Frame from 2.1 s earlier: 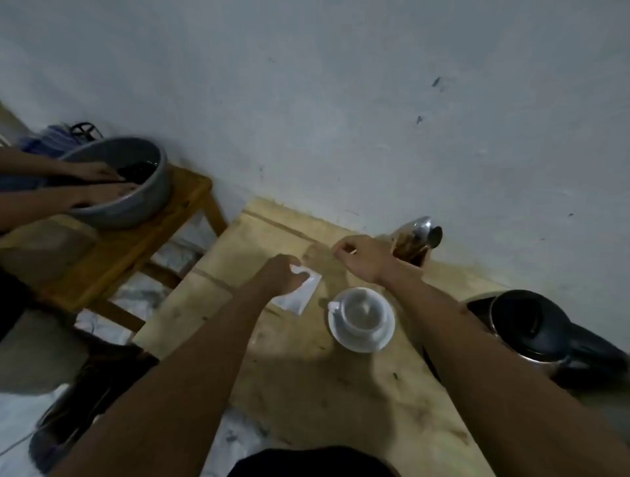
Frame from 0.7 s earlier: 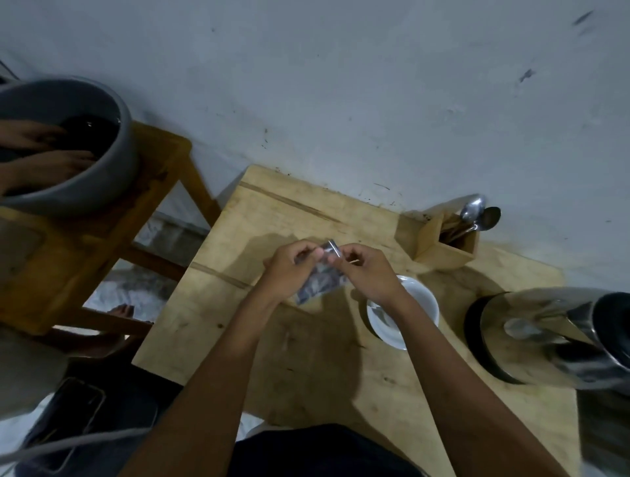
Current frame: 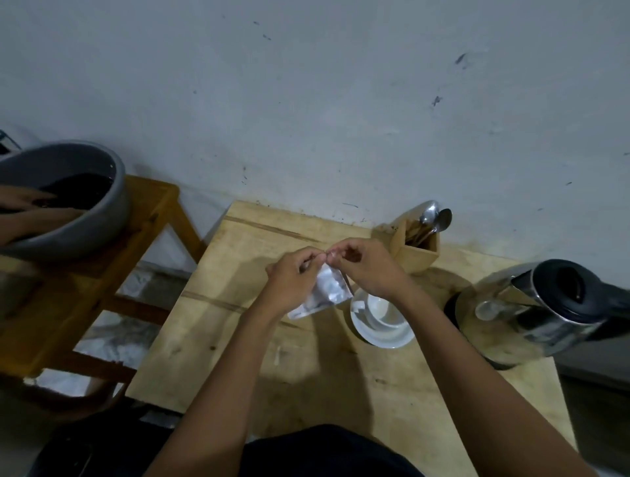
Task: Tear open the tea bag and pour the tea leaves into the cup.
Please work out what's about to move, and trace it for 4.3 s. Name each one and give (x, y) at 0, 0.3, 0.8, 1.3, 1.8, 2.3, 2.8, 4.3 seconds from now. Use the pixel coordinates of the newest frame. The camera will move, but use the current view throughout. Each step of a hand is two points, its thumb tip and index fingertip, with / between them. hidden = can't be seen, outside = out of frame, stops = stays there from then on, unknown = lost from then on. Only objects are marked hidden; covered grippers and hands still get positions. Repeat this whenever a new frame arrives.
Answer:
silver foil tea sachet: (323, 290) (324, 292) (326, 290) (316, 283) (319, 277) (320, 276) (292, 268) (397, 298)
narrow foil sachet strip: hidden hidden hidden hidden hidden hidden (363, 259) (312, 299)
left hand: (323, 253)/(332, 262) (326, 255)/(334, 268) (333, 250)/(341, 262) (319, 243)/(329, 254) (327, 246)/(333, 253) (329, 235)/(328, 259) (290, 232)/(298, 243) (401, 267)/(392, 293)
right hand: (328, 258)/(326, 255) (336, 263)/(335, 264) (336, 260)/(341, 265) (340, 261)/(338, 263) (332, 259)/(336, 259) (340, 256)/(340, 257) (364, 259)/(360, 258) (412, 322)/(407, 310)

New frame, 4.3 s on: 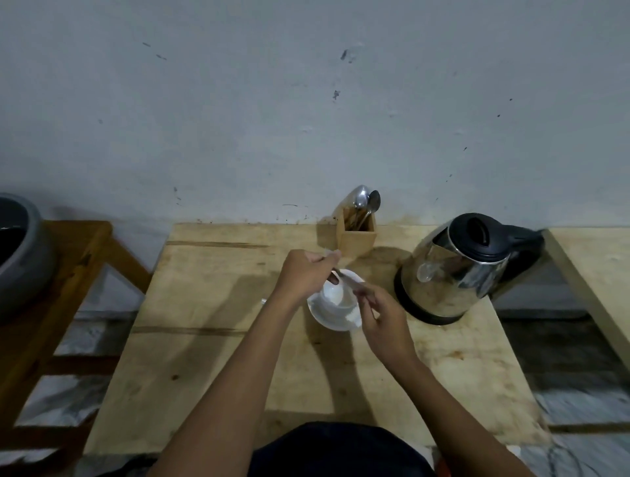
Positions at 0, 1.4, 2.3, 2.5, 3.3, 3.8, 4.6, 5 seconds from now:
left hand: (337, 250)/(335, 276) (327, 269)/(328, 271) (327, 272)/(327, 274) (325, 272)/(327, 275) (330, 271)/(331, 273) (327, 275)/(329, 275) (329, 275)/(329, 276) (330, 269)/(329, 270)
right hand: (360, 298)/(352, 288) (362, 268)/(360, 260) (363, 269)/(362, 261) (360, 269)/(362, 263) (367, 269)/(366, 270) (365, 270)/(365, 272) (358, 273)/(357, 274) (369, 276)/(369, 272)

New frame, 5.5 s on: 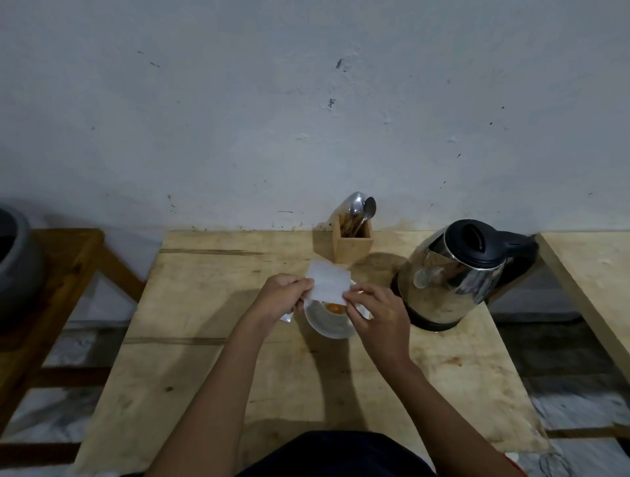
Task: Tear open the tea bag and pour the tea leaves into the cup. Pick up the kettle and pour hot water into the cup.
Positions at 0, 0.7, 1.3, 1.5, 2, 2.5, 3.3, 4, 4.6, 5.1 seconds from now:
silver foil tea sachet: (328, 282) (273, 313) stops
steel electric kettle with black lid: (456, 273) (456, 273) (456, 273) (456, 273) (456, 273) (453, 272) (454, 273) (454, 264) (445, 260) (436, 265)
left hand: (311, 279)/(316, 290) (270, 320)/(250, 306) (278, 326)/(271, 316) (287, 313)/(278, 307) (321, 293)/(318, 295) (317, 294)/(316, 298) (316, 297)/(313, 300) (318, 298)/(317, 305) stops
right hand: (349, 303)/(348, 291) (326, 315)/(346, 283) (325, 315)/(345, 283) (335, 317)/(356, 288) (451, 308)/(446, 298) (524, 249)/(531, 241) (503, 239)/(518, 259) (510, 210)/(521, 243) (423, 214)/(474, 212) (383, 230)/(426, 216)

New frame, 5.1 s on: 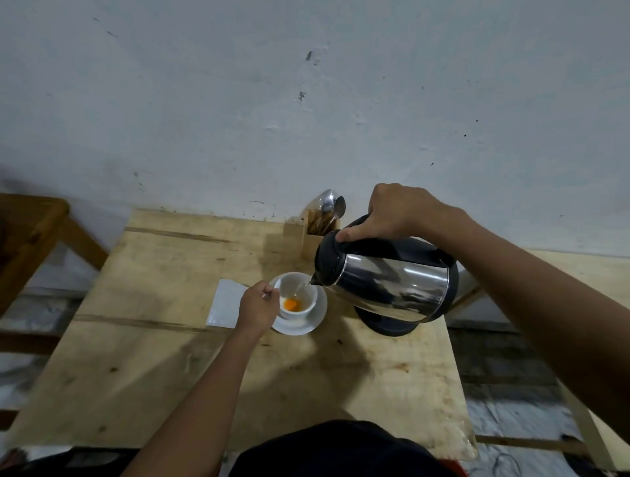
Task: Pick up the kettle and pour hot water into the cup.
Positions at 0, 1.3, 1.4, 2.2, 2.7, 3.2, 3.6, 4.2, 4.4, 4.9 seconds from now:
steel electric kettle with black lid: (387, 273) (401, 258) (402, 259) (406, 260) (399, 261) (399, 265) (404, 273) (414, 279) (418, 282) (413, 281)
right hand: (334, 235)/(381, 225) (343, 224)/(391, 206) (343, 225)/(392, 208) (353, 222)/(406, 209) (373, 214)/(427, 212) (429, 218)/(465, 245) (445, 232)/(465, 265) (462, 236)/(467, 268) (475, 237)/(475, 274) (471, 236)/(478, 267)

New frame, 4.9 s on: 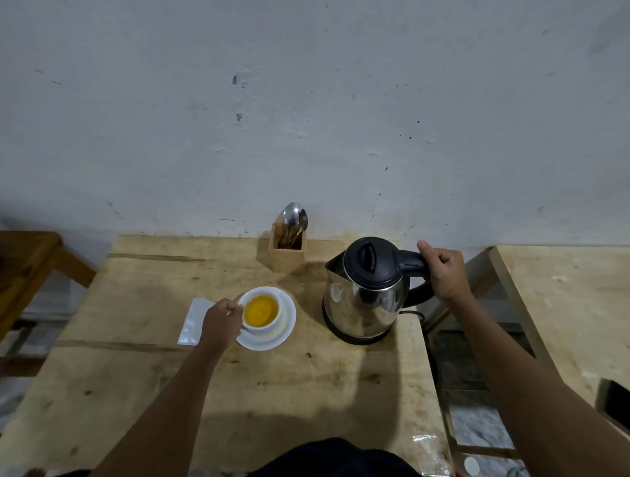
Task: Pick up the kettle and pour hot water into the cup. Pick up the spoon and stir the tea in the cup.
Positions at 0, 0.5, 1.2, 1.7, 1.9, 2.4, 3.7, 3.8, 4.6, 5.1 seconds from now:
steel electric kettle with black lid: (365, 289) (352, 283) stops
metal spoon: (299, 229) (299, 229) (296, 226) (274, 216) (266, 255) (283, 323) (287, 306) (285, 309) (268, 301) (268, 301)
right hand: (418, 239)/(432, 271) (351, 223)/(343, 222) (300, 216)/(305, 221) (285, 199)/(281, 189) (279, 223)/(270, 215) (270, 312)/(268, 317) (295, 312)/(291, 313) (293, 311)/(291, 310) (270, 289)/(281, 297) (270, 289)/(280, 295)

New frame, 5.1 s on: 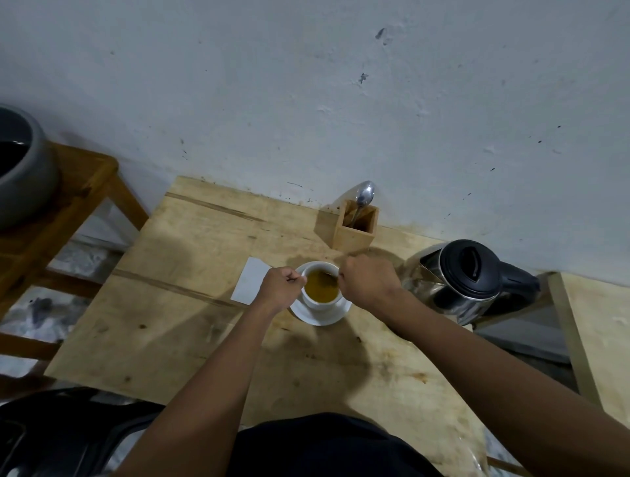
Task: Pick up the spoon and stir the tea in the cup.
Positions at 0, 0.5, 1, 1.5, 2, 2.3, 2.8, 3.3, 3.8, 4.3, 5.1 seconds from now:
metal spoon: (337, 279) (334, 277) (330, 277) (336, 277) (349, 288) (354, 293) (352, 297) (359, 296) (358, 293) (370, 301) (363, 311)
right hand: (343, 268)/(352, 277) (341, 267)/(350, 276) (337, 269)/(343, 278) (343, 272)/(349, 284) (360, 300)/(357, 298) (367, 310)/(364, 304) (364, 314)/(364, 311) (371, 310)/(373, 314) (370, 311)/(370, 316) (379, 329)/(362, 333) (372, 323)/(368, 332)

